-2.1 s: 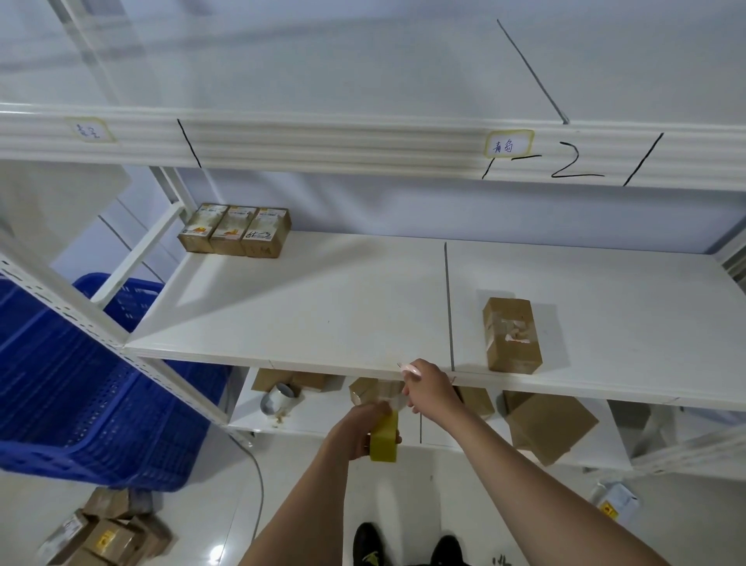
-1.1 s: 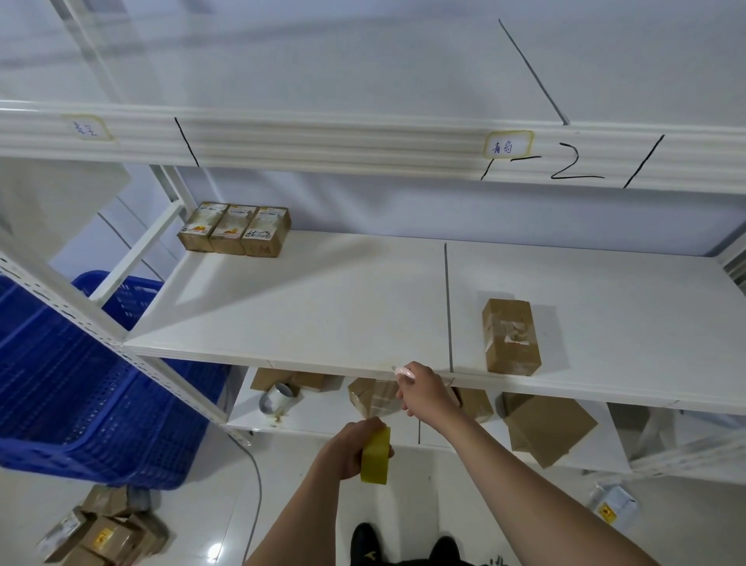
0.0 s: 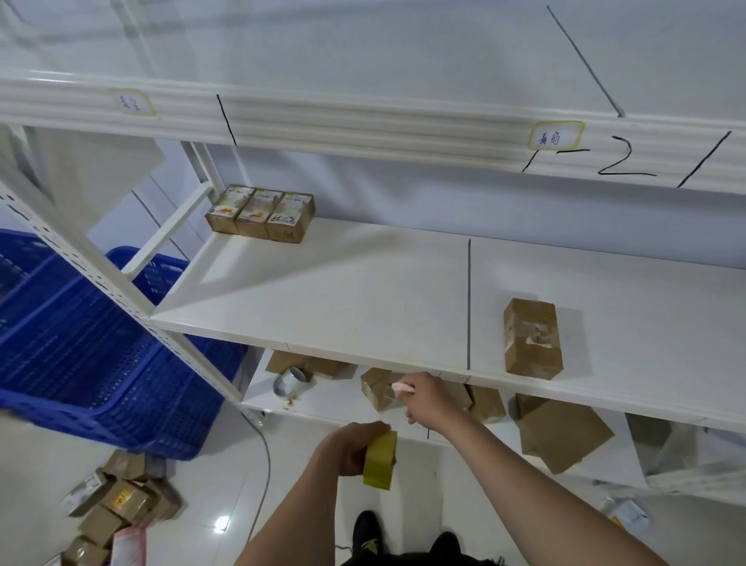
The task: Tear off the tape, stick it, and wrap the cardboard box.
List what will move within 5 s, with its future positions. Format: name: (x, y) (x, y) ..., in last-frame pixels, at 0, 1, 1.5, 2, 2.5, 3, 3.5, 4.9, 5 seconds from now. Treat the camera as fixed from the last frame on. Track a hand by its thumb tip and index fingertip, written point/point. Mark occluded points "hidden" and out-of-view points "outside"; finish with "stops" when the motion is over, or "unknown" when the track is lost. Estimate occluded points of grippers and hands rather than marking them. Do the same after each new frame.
yellow tape roll: (380, 459) (372, 469) (373, 470) (374, 471) (376, 472) (367, 477) (396, 435) (488, 345) (485, 348)
small pink cutter: (403, 387) (392, 412) (389, 419) (390, 421) (415, 427) (427, 429) (454, 400) (601, 359) (601, 359)
left hand: (394, 432)/(390, 445) (386, 432)/(382, 440) (381, 429)/(384, 440) (384, 431)/(386, 442) (388, 435)/(384, 443) (386, 434)/(376, 444) (411, 402)/(404, 405) (481, 307)/(497, 320) (479, 309)/(492, 320)
right hand: (403, 388)/(396, 395) (388, 415)/(391, 424) (385, 421)/(394, 436) (390, 420)/(390, 421) (420, 429)/(419, 435) (432, 432)/(436, 440) (452, 403)/(456, 418) (530, 299)/(530, 301) (495, 311)/(494, 307)

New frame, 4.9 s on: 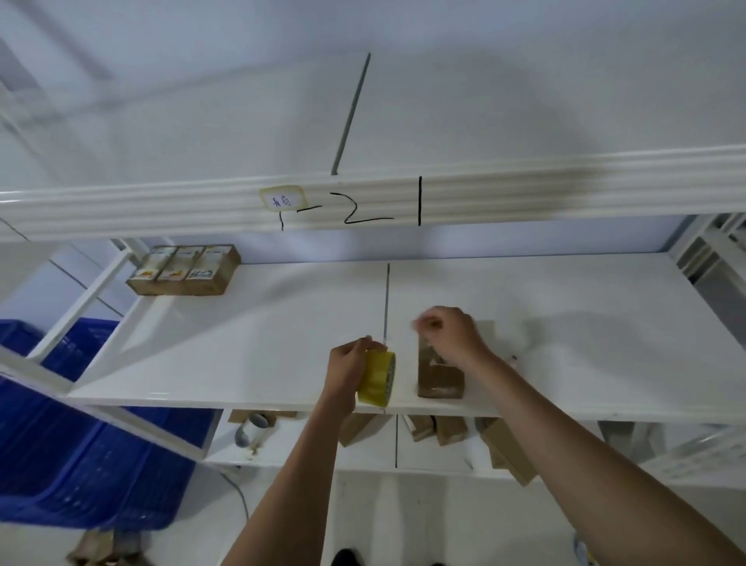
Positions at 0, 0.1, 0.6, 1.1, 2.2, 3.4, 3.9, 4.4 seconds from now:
yellow tape roll: (377, 377) (373, 380) (269, 424) (238, 451) (246, 435) hidden (248, 431) (248, 431)
left hand: (367, 338)/(384, 349) (364, 342)/(378, 351) (271, 399)/(276, 393) (253, 421)/(252, 422) (254, 401)/(249, 407) (250, 393)/(254, 407) (305, 427)/(310, 418) (314, 426)/(315, 423)
right hand: (413, 324)/(418, 324) (375, 342)/(381, 337) (278, 384)/(275, 386) (254, 401)/(252, 404) (263, 379)/(249, 380) (331, 430)/(338, 427) (328, 424)/(330, 421) (318, 424)/(326, 425)

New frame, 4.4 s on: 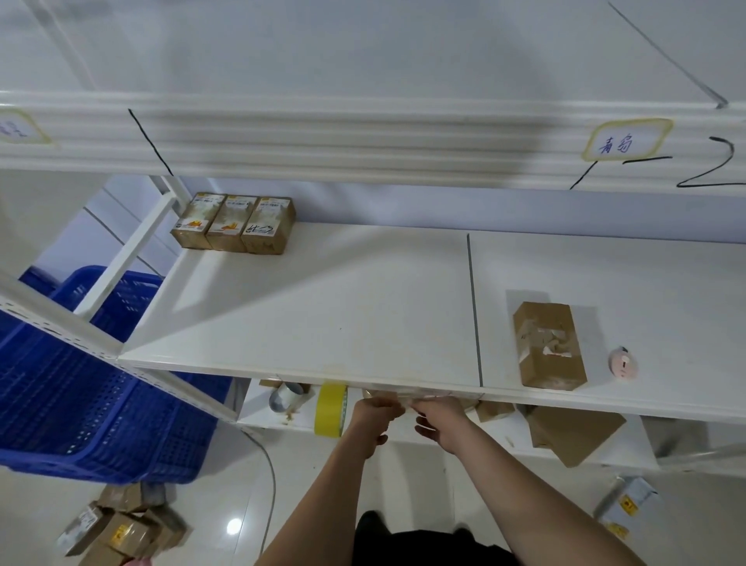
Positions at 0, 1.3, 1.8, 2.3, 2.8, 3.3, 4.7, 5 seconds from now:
clear tape strip: (407, 401) (420, 403) (410, 399) (422, 382) (472, 381) (553, 346) (566, 336) (561, 339)
left hand: (403, 409)/(401, 405) (401, 375)/(404, 394) (399, 378)/(393, 390) (394, 373)/(399, 389) (466, 341)/(477, 364) (513, 339)/(513, 341) (523, 331)/(522, 329) (527, 338)/(517, 339)
right hand: (406, 407)/(412, 407) (432, 423)/(431, 421) (437, 395)/(432, 393) (442, 352)/(442, 355) (497, 368)/(500, 367) (598, 353)/(593, 352) (611, 335)/(606, 333) (600, 338)/(601, 341)

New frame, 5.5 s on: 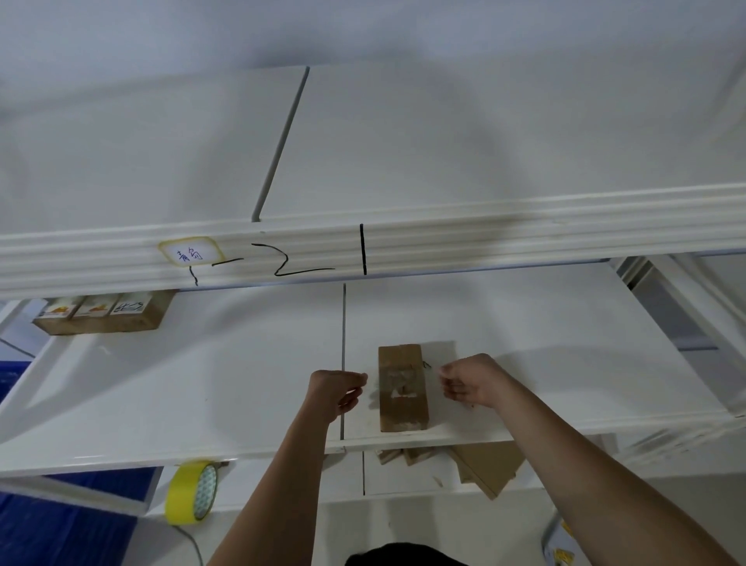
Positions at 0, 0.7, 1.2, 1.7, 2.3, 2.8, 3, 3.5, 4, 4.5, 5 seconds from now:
small brown cardboard box: (403, 387) (403, 387) (403, 387) (403, 387) (404, 388) (404, 388) (403, 388) (403, 388) (403, 388) (397, 370) (392, 359)
left hand: (368, 381)/(362, 383) (369, 379)/(363, 382) (367, 384)/(364, 387) (382, 389)/(373, 396) (376, 387)/(375, 388) (370, 384)/(381, 394) (372, 385)/(379, 397) (382, 387)/(380, 396) (378, 391)/(382, 398) (389, 370)/(377, 357) (372, 329)/(372, 345)
right hand: (437, 376)/(439, 376) (438, 378)/(439, 374) (438, 383)/(438, 379) (429, 399)/(441, 390) (428, 390)/(431, 391) (429, 378)/(425, 382) (431, 380)/(430, 377) (424, 385)/(423, 386) (418, 388)/(413, 392) (404, 353)/(419, 347) (397, 331)/(400, 348)

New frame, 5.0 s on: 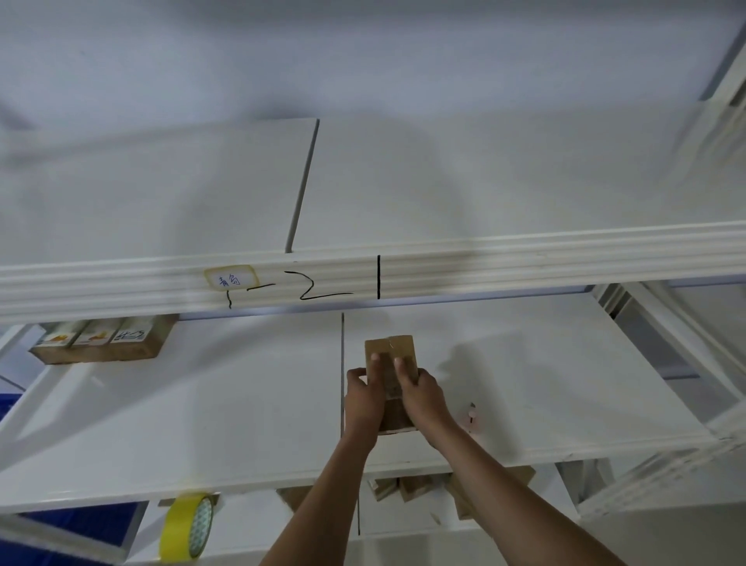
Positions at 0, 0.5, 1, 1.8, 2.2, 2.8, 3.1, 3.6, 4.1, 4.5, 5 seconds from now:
left hand: (373, 354)/(373, 371) (376, 346)/(384, 369) (391, 358)/(392, 366) (385, 368)/(387, 359) (384, 353)/(388, 364) (389, 373)/(376, 368) (378, 370)/(398, 378) (378, 360)/(386, 376) (387, 381)/(384, 380) (391, 371)/(389, 384) (387, 394)/(390, 403)
right hand: (397, 356)/(399, 373) (400, 351)/(399, 368) (394, 357)/(394, 364) (397, 349)/(398, 359) (392, 355)/(396, 369) (418, 346)/(409, 363) (398, 357)/(398, 369) (401, 364)/(402, 368) (395, 382)/(401, 381) (402, 361)/(394, 376) (399, 383)/(400, 396)

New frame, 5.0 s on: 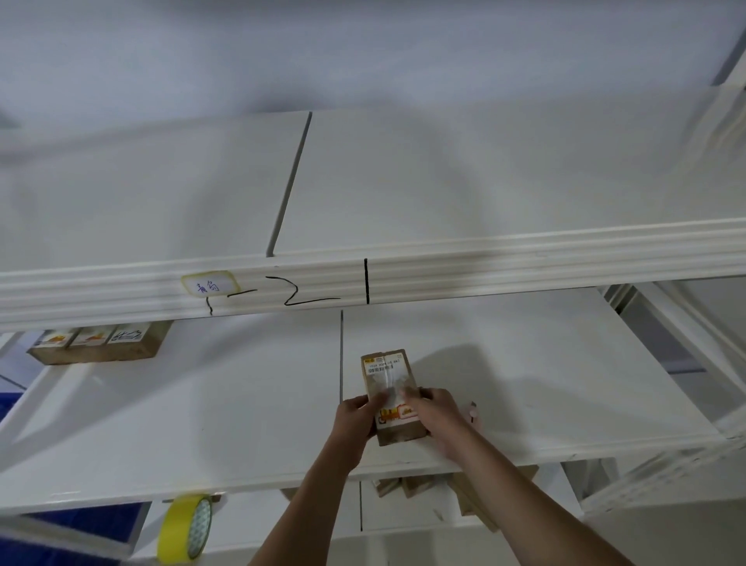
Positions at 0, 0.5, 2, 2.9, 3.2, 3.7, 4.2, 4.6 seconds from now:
yellow tape roll: (185, 529) (185, 529) (185, 529) (223, 520) (226, 515) (214, 489) (252, 469) (328, 434)
left hand: (385, 395)/(388, 403) (390, 392)/(391, 408) (179, 484)/(179, 483) (171, 498)/(182, 503) (170, 498)/(181, 505) (165, 464)/(177, 469) (234, 433)/(242, 443) (312, 419)/(306, 432)
right hand: (397, 384)/(398, 397) (391, 401)/(389, 400) (254, 452)/(248, 456) (177, 496)/(196, 497) (184, 491)/(196, 490) (175, 461)/(189, 460) (238, 429)/(244, 432) (337, 403)/(340, 405)

